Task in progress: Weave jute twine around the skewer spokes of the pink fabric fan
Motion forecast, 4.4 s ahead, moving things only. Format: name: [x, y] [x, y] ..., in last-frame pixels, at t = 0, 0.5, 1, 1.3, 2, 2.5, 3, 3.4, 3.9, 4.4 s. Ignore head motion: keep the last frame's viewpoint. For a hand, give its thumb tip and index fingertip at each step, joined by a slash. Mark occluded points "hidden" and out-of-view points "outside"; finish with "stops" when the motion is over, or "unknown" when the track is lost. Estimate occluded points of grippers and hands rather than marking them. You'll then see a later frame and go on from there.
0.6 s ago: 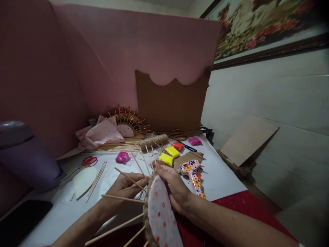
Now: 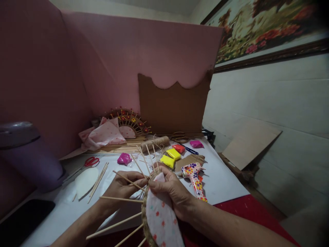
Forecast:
small ball of jute twine with loose strand: hidden hidden [135, 185] [132, 183] [112, 184] hidden hidden hidden hidden [119, 184]
left hand: [149, 182]/[147, 190] [146, 185]/[144, 195] [143, 180]/[141, 186] [133, 166]/[132, 171] [123, 154]/[115, 162] [139, 171]/[141, 172] [146, 188]/[147, 187] [146, 190]/[148, 189] [147, 191]/[146, 191] [129, 176]/[127, 182]
right hand: [150, 184]/[154, 174] [149, 187]/[154, 179] [151, 184]/[155, 180] [151, 182]/[155, 179] [151, 183]/[156, 182] [152, 181]/[155, 176] [151, 183]/[154, 177] [152, 183]/[155, 177] [152, 183]/[156, 176] [156, 176]/[156, 168]

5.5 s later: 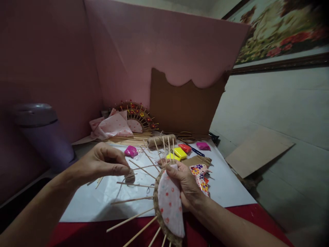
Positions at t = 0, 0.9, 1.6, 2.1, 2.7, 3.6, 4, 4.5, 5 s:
pink fabric fan with skewer spokes: [169, 202] [172, 199] [170, 199] [170, 200] [169, 198] [172, 190] [174, 186] [176, 180] [179, 181]
left hand: [129, 170]/[128, 173] [144, 164]/[138, 167] [158, 179]/[152, 181] [157, 182]/[154, 183] [154, 180]/[152, 182] [147, 173]/[146, 176] [135, 165]/[131, 170] [130, 162]/[129, 166] [149, 176]/[146, 178]
right hand: [167, 166]/[168, 162] [172, 162]/[170, 160] [170, 164]/[170, 161] [170, 165]/[169, 162] [167, 173]/[161, 166] [172, 164]/[169, 160] [173, 160]/[170, 156] [178, 155]/[174, 151] [179, 156]/[177, 156]

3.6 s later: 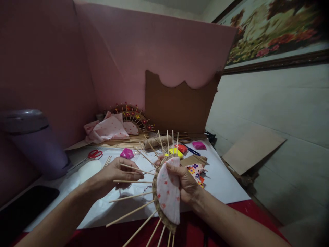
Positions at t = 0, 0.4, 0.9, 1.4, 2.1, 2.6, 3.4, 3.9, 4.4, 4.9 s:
pink fabric fan with skewer spokes: [167, 191] [169, 187] [172, 181] [173, 181] [170, 184] [169, 185] [167, 182] [168, 183] [171, 176] [173, 173]
small ball of jute twine with loose strand: [123, 184] [124, 181] [124, 186] hidden hidden hidden hidden hidden hidden [143, 193]
left hand: [141, 176]/[141, 179] [129, 168]/[125, 174] [124, 165]/[123, 170] [144, 178]/[141, 180] [155, 181]/[153, 180] [154, 181]/[154, 183] [152, 176]/[152, 179] [154, 177]/[149, 181] [154, 178]/[154, 180] [154, 182]/[155, 181]
right hand: [167, 165]/[164, 161] [168, 162]/[165, 158] [173, 156]/[169, 152] [173, 156]/[171, 157] [171, 159]/[169, 155] [170, 161]/[167, 158] [168, 166]/[160, 167] [168, 161]/[163, 168] [174, 156]/[168, 161] [175, 154]/[169, 157]

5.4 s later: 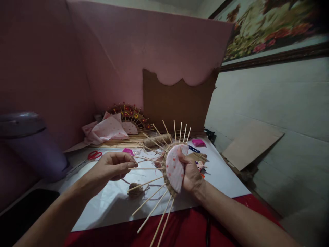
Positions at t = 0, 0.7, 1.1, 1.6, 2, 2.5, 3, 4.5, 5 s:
pink fabric fan with skewer spokes: [174, 167] [171, 164] [171, 165] [177, 159] [178, 158] [179, 157] [178, 160] [171, 168] [169, 168]
small ball of jute twine with loose strand: [135, 190] hidden hidden hidden [137, 190] [135, 189] [137, 183] hidden hidden
left hand: [135, 164]/[135, 167] [141, 192]/[147, 199] [146, 199]/[154, 206] [153, 182]/[153, 190] [147, 173]/[143, 184] [146, 169]/[144, 177] [141, 160]/[133, 168] [160, 181]/[164, 181] [156, 177]/[159, 173]
right hand: [177, 150]/[171, 153] [177, 149]/[172, 152] [176, 149]/[171, 151] [182, 144]/[175, 146] [185, 143]/[177, 145] [184, 142]/[177, 144] [182, 144]/[172, 147] [177, 150]/[168, 154] [170, 159]/[162, 163]

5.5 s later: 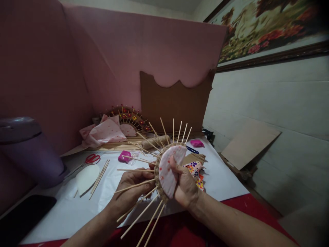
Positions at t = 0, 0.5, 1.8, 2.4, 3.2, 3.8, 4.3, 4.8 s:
pink fabric fan with skewer spokes: [168, 170] [167, 169] [178, 154] [182, 152] [176, 160] [172, 164] stops
left hand: [157, 184]/[159, 183] [156, 180]/[156, 182] [142, 178]/[148, 175] [141, 172]/[148, 170] [161, 190]/[165, 183] [163, 184]/[159, 190] [160, 185]/[159, 185] [162, 188]/[158, 185]
right hand: [169, 157]/[164, 161] [169, 157]/[162, 159] [179, 147]/[177, 147] [185, 143]/[186, 147] [179, 148]/[171, 153] [176, 151]/[167, 156] [175, 152]/[168, 156] [174, 151]/[162, 158]

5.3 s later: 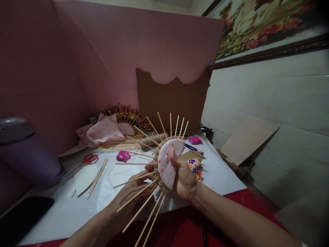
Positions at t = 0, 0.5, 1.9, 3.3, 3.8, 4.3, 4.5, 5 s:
pink fabric fan with skewer spokes: [168, 162] [167, 162] [167, 160] [182, 146] [184, 147] [173, 154] [173, 153] [177, 149]
small ball of jute twine with loose strand: hidden hidden [148, 199] [143, 196] [145, 195] [149, 194] [151, 194] [156, 194]
left hand: [160, 187]/[160, 184] [159, 183]/[160, 182] [157, 176]/[155, 182] [146, 179]/[147, 179] [147, 179]/[153, 175] [159, 194]/[170, 196] [160, 194]/[167, 198] [163, 174]/[161, 171]
right hand: [170, 150]/[158, 156] [169, 149]/[159, 154] [170, 148]/[160, 153] [186, 138]/[182, 141] [186, 138]/[181, 141] [180, 143]/[168, 148] [178, 144]/[164, 149] [184, 141]/[170, 144]

